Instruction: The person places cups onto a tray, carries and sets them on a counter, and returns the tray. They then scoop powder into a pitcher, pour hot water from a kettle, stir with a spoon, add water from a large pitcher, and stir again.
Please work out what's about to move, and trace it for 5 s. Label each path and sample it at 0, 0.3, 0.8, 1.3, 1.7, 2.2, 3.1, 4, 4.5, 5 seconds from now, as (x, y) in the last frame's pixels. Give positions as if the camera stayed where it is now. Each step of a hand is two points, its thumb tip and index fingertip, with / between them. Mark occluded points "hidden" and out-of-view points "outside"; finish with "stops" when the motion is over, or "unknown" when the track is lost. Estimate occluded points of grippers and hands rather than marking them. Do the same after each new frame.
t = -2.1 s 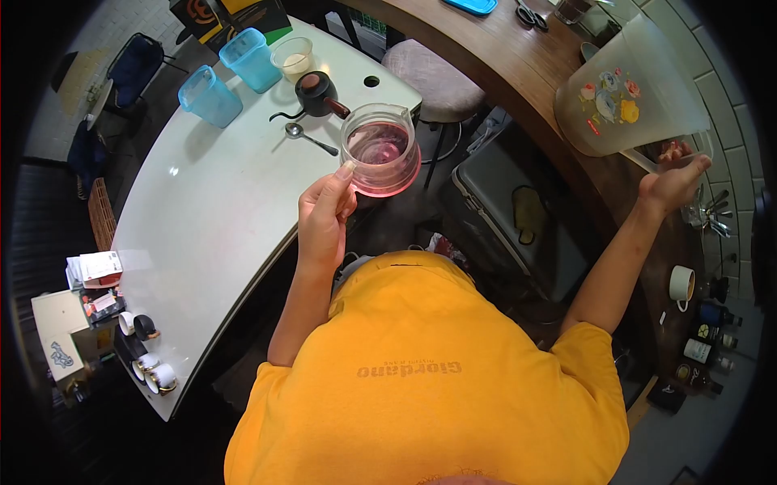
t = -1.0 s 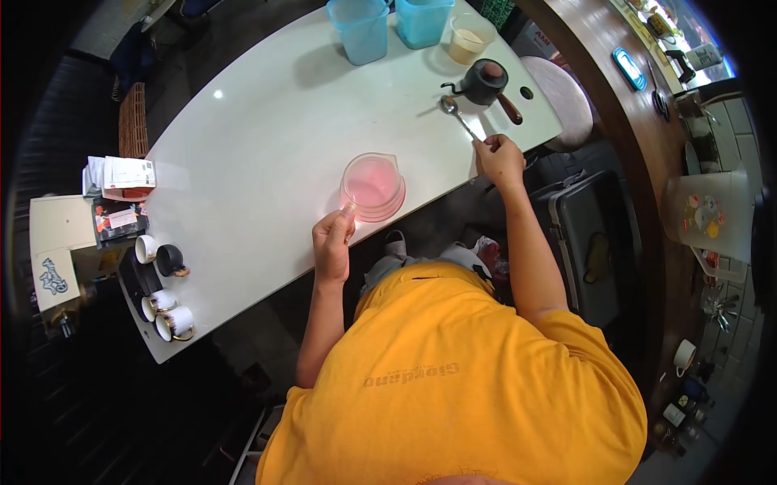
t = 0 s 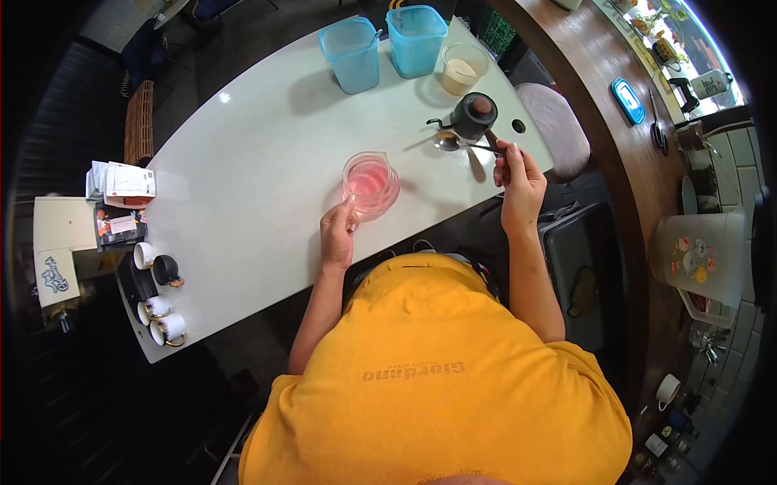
long metal spoon: (467, 144) (423, 146) (367, 174) (363, 197) (346, 193) (348, 197) (361, 195) hidden hidden (363, 178)
left hand: (347, 201)/(345, 225) (351, 198)/(349, 221) (358, 217)/(360, 214) unknown
right hand: (514, 147)/(498, 144) (460, 140)/(448, 136) (380, 168)/(378, 165) (372, 177)/(368, 174) (366, 184)/(363, 182) (364, 185)/(362, 183) (370, 183)/(365, 179) (372, 180)/(364, 177) (369, 182)/(363, 177) (387, 186)/(379, 179)

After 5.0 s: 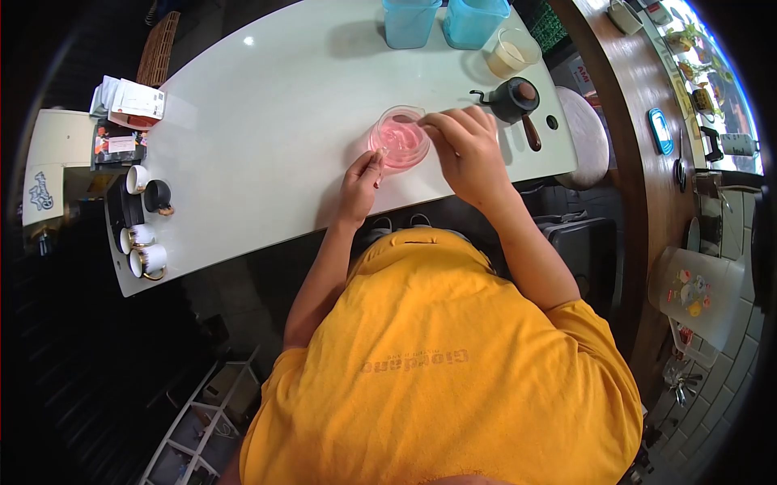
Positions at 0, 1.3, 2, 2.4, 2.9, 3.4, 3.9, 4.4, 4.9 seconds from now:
clear glass pitcher with pink liquid: (399, 139) hidden (399, 135) (408, 133) (423, 141) (423, 143) (413, 142) (412, 142) (379, 133)
long metal spoon: (412, 121) (511, 149) (502, 142) stops
right hand: (430, 137)/(425, 128) (531, 168)/(527, 165) (513, 165)/(518, 163) (513, 166)/(519, 161) (516, 167)/(521, 162) (487, 181)/(490, 176) (426, 179)/(448, 150) (440, 122)/(428, 111) (407, 103)/(389, 99)

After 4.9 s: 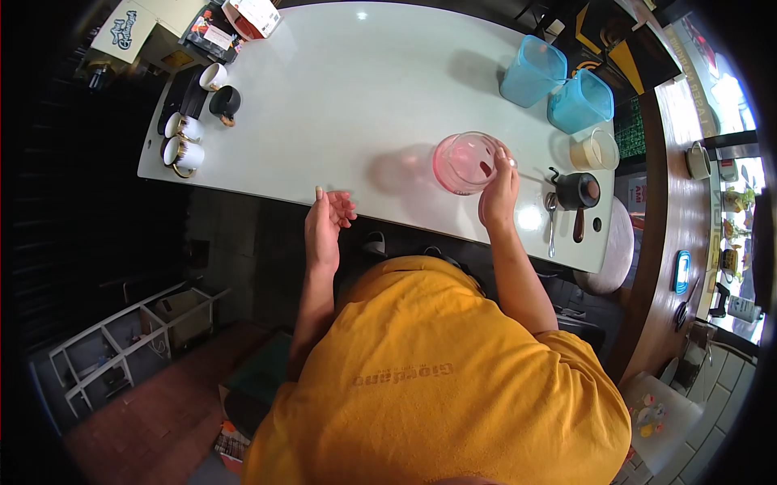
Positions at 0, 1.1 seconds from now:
left hand: (317, 191)/(347, 197) (331, 232)/(360, 233)

